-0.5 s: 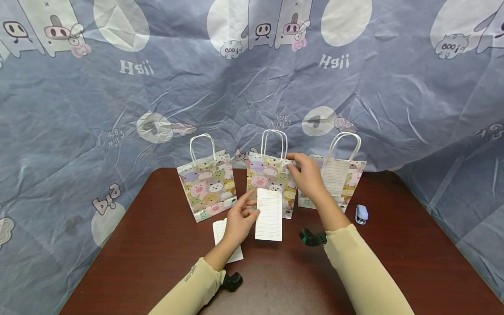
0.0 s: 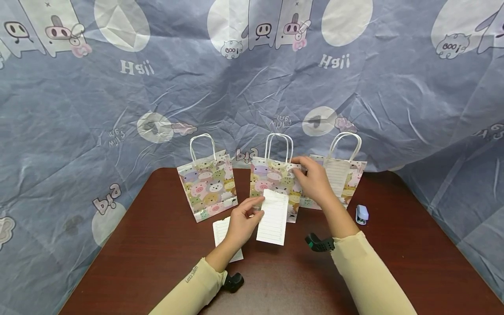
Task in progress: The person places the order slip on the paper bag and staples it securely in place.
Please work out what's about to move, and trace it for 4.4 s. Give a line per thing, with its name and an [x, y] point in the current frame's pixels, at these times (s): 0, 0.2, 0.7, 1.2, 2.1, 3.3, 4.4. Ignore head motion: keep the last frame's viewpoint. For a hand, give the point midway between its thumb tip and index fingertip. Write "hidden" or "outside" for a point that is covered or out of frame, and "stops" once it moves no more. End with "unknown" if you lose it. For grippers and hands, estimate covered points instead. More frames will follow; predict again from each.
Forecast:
animal-print paper bag: [276, 187] [278, 189] [280, 194] [281, 196] [283, 196] [284, 201] [284, 202]
white lined order slip: [273, 217] [274, 213] [283, 197] [282, 193] stops
left hand: [270, 205] [271, 202] [275, 187] [275, 183] [274, 181] [279, 173] [283, 177]
right hand: [297, 165] [299, 167] [301, 170] [301, 173] stops

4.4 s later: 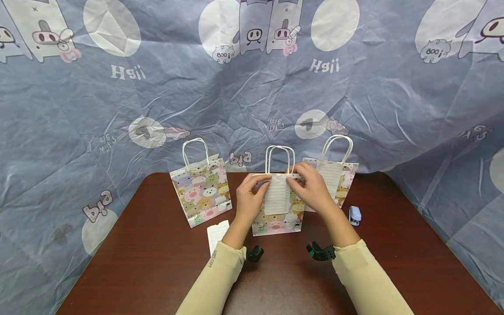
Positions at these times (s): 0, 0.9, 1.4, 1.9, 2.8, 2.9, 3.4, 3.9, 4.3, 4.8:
small light-blue stapler: [354, 215] [354, 215] [354, 215] [354, 215] [354, 215] [354, 215] [353, 215] [353, 214] [356, 211] [355, 204]
right hand: [293, 177] [314, 173] [347, 185] [365, 196] [361, 208] [360, 208] [359, 210] [359, 210] [364, 206] [364, 201]

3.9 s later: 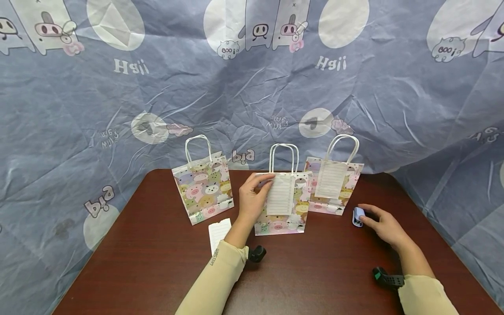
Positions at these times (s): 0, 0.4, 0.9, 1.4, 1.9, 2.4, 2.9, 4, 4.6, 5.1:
small light-blue stapler: [358, 216] [361, 213] [361, 206] [359, 200] [352, 195] [344, 193] [330, 188] [294, 170] [283, 170] [283, 171]
right hand: [364, 211] [369, 208] [369, 202] [366, 197] [359, 195] [350, 194] [335, 189] [298, 172] [290, 172] [289, 173]

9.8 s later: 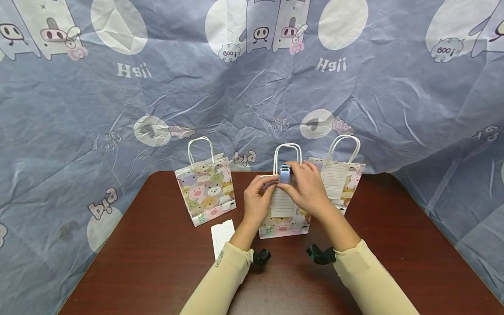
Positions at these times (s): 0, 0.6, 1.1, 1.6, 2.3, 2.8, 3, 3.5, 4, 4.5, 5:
animal-print paper bag: [284, 205] [284, 205] [284, 205] [283, 204] [283, 202] [277, 198] [276, 196] [275, 192] [276, 188] [277, 185] [277, 184]
white lined order slip: [283, 197] [284, 197] [284, 196] [282, 195] [283, 194] [276, 189] [275, 187] [274, 183] [275, 179] [275, 176] [276, 175]
small light-blue stapler: [285, 174] [283, 177] [290, 175] [317, 173] [364, 170] [374, 176] [376, 182] [370, 198] [366, 211] [363, 215] [363, 217]
left hand: [283, 181] [283, 181] [283, 180] [281, 180] [281, 178] [271, 173] [270, 171] [269, 167] [270, 164] [270, 160] [271, 160]
right hand: [287, 176] [284, 178] [288, 175] [317, 175] [372, 168] [383, 173] [384, 177] [377, 192] [372, 205] stops

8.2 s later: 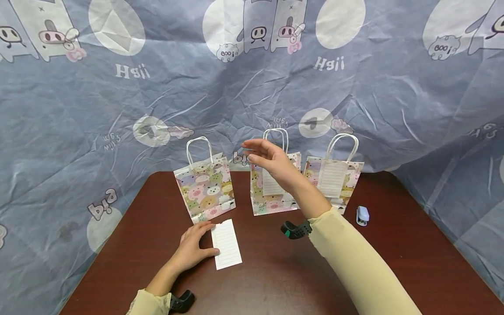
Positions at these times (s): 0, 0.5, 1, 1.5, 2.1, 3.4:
animal-print paper bag: [206, 190] [206, 190] [205, 190] [204, 194] [203, 197] [242, 204]
right hand: [252, 150] [224, 154] [218, 158] [220, 162] [220, 165] [265, 170]

